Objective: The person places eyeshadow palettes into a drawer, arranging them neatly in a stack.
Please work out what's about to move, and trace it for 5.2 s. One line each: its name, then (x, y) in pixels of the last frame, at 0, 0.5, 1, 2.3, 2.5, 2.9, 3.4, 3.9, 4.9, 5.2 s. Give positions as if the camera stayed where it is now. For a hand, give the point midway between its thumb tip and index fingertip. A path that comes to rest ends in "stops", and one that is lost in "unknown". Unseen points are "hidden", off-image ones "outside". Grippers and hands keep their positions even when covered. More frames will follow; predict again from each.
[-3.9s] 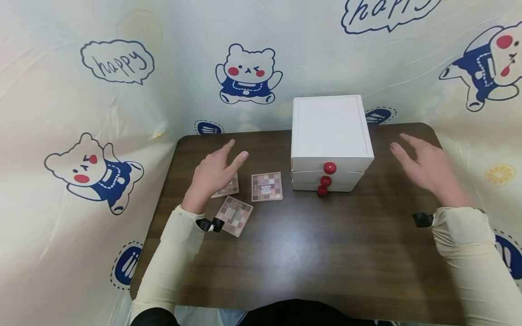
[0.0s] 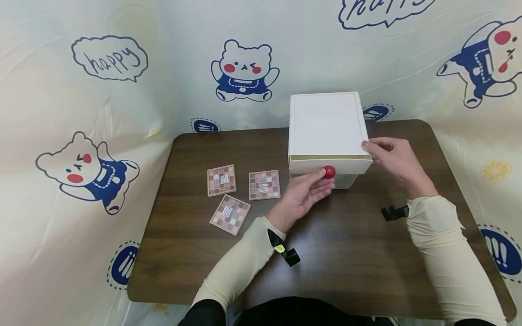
white drawer with red knob: (329, 160) (330, 167) (330, 173) (331, 184) stops
left hand: (321, 172) (321, 182) (320, 192) (321, 220) (321, 223) (321, 224) (321, 225) (319, 226) (288, 224) (263, 214)

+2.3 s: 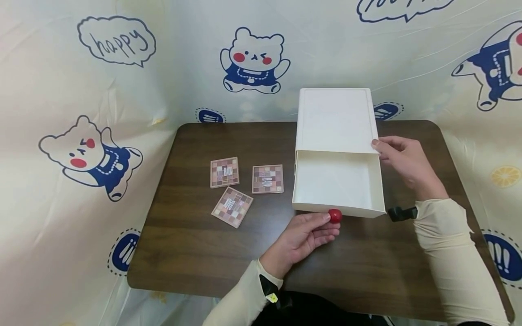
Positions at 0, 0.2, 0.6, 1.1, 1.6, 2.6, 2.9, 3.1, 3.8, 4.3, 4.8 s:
left hand: (327, 218) (328, 220) (327, 222) (327, 223) (325, 224) (293, 220) (267, 209) (253, 203) (224, 200) (218, 208) (218, 216)

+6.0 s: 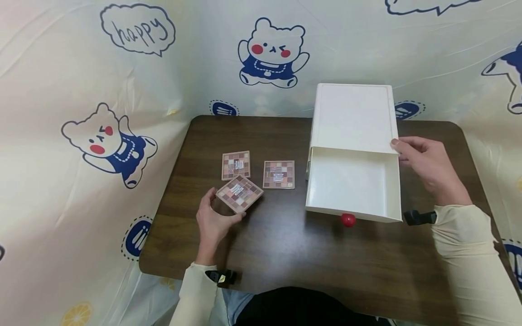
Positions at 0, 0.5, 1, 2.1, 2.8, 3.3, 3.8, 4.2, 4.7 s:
pink eyeshadow palette: (239, 194) (238, 189) (246, 177) (292, 168) (326, 174) (337, 178) (340, 182) (340, 184) (338, 186)
left hand: (221, 201) (219, 195) (223, 183) (262, 171) (297, 172) (311, 172) (319, 175) (321, 176) (322, 179)

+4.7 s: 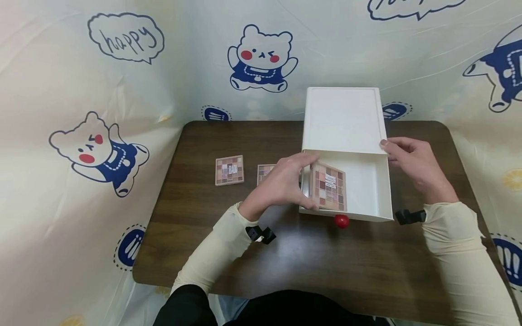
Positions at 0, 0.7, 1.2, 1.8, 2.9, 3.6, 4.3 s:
left hand: (313, 181) (311, 182) (302, 172) (276, 161) (263, 171) (260, 176) (257, 178)

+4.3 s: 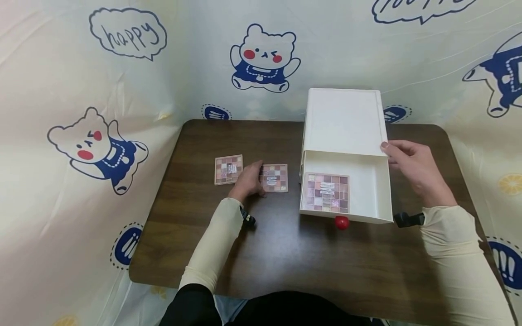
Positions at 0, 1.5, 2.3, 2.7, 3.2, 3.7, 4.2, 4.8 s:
pink eyeshadow palette: (273, 177) (265, 162) (279, 162) (290, 166) (303, 169) (311, 172) (319, 175) (327, 181)
left hand: (257, 178) (246, 161) (257, 160) (266, 164) (277, 167) (287, 168) (295, 171) (304, 174)

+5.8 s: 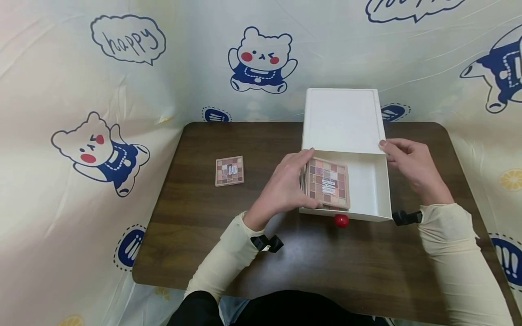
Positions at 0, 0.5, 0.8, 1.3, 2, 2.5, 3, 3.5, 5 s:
left hand: (312, 177) (314, 178) (315, 178) (315, 178) (296, 157) (274, 155) (248, 156) (232, 164) (216, 174)

